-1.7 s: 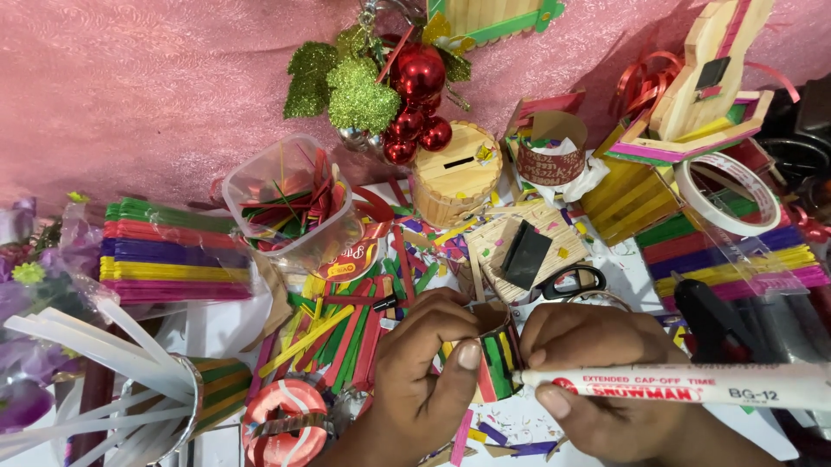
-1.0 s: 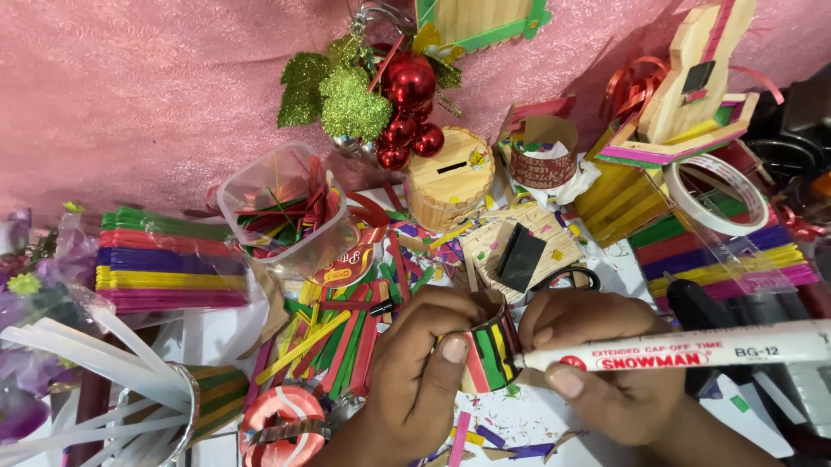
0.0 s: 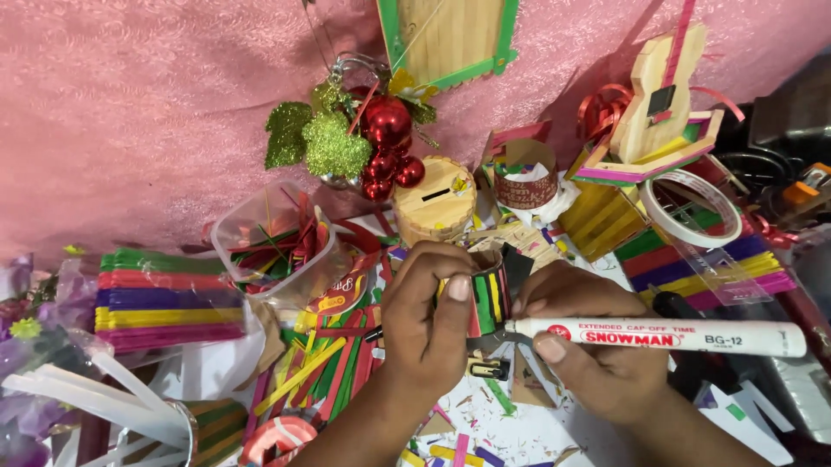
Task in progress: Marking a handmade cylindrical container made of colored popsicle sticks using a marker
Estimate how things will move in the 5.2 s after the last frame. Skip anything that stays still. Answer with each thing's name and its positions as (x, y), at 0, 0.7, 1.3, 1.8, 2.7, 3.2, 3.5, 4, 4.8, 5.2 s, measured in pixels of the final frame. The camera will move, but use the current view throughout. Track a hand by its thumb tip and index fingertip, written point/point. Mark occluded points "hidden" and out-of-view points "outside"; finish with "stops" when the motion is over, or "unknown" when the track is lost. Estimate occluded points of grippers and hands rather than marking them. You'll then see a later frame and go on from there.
white Snowman marker: (656, 333) (633, 322) (630, 323) (631, 324) (629, 326) (628, 329) (624, 334) (629, 331) (644, 330) (648, 329)
left hand: (458, 280)/(472, 277) (452, 277)/(454, 292) (454, 280)/(455, 292) (454, 278)/(455, 293) (450, 277)/(455, 291) (452, 275)/(454, 292) (450, 275)/(455, 292) (451, 275)/(455, 291) (461, 285)/(461, 297) (466, 289)/(464, 303)
right hand: (542, 339)/(532, 311) (521, 328)/(518, 307) (518, 326)/(516, 305) (519, 330)/(520, 312) (516, 331)/(516, 308) (516, 335)/(513, 318) (513, 342)/(509, 322) (515, 337)/(511, 321) (525, 327)/(527, 304) (529, 324)/(532, 297)

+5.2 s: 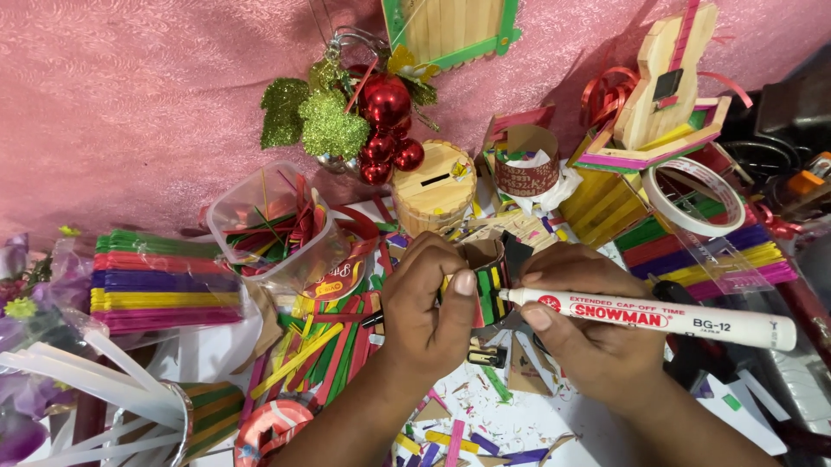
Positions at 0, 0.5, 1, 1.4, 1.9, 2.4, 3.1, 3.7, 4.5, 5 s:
right hand: (527, 308)/(531, 281) (532, 302)/(535, 276) (547, 303)/(546, 274) (529, 314)/(534, 286) (527, 314)/(527, 290) (526, 312)/(530, 288) (525, 315)/(527, 291) (523, 320)/(526, 300) (520, 328)/(523, 310) (521, 329)/(523, 310)

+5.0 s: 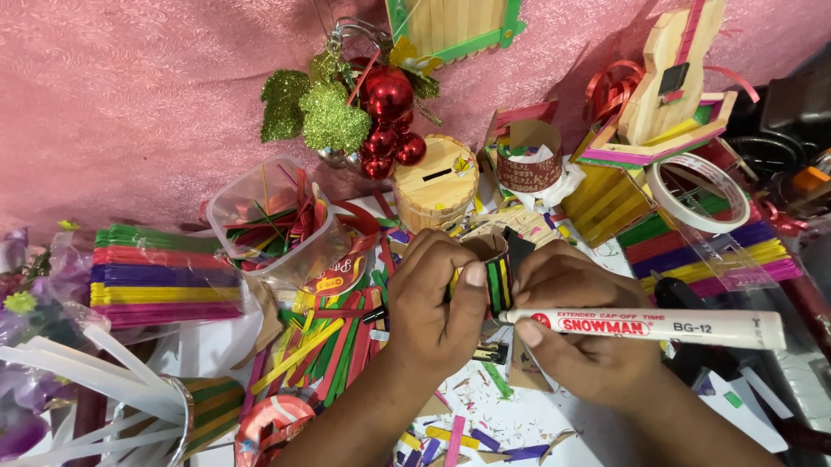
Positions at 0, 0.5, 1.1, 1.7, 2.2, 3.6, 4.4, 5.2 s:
small cylindrical container of colored popsicle sticks: (491, 271) (490, 271) (493, 274) (500, 278) (503, 280) (501, 279) (485, 293) (507, 290)
white Snowman marker: (643, 323) (644, 323) (651, 321) (660, 321) (666, 320) (668, 318) (715, 285) (703, 336)
left hand: (473, 268)/(475, 279) (473, 268)/(475, 280) (478, 271)/(479, 281) (485, 278)/(483, 290) (490, 283)/(484, 295) (488, 282)/(485, 291) (443, 280)/(465, 284) (495, 285)/(487, 299)
right hand: (523, 326)/(525, 306) (524, 320)/(524, 302) (530, 316)/(527, 292) (536, 309)/(540, 280) (541, 307)/(546, 275) (544, 306)/(547, 273) (615, 280)/(610, 270) (571, 330)/(565, 303)

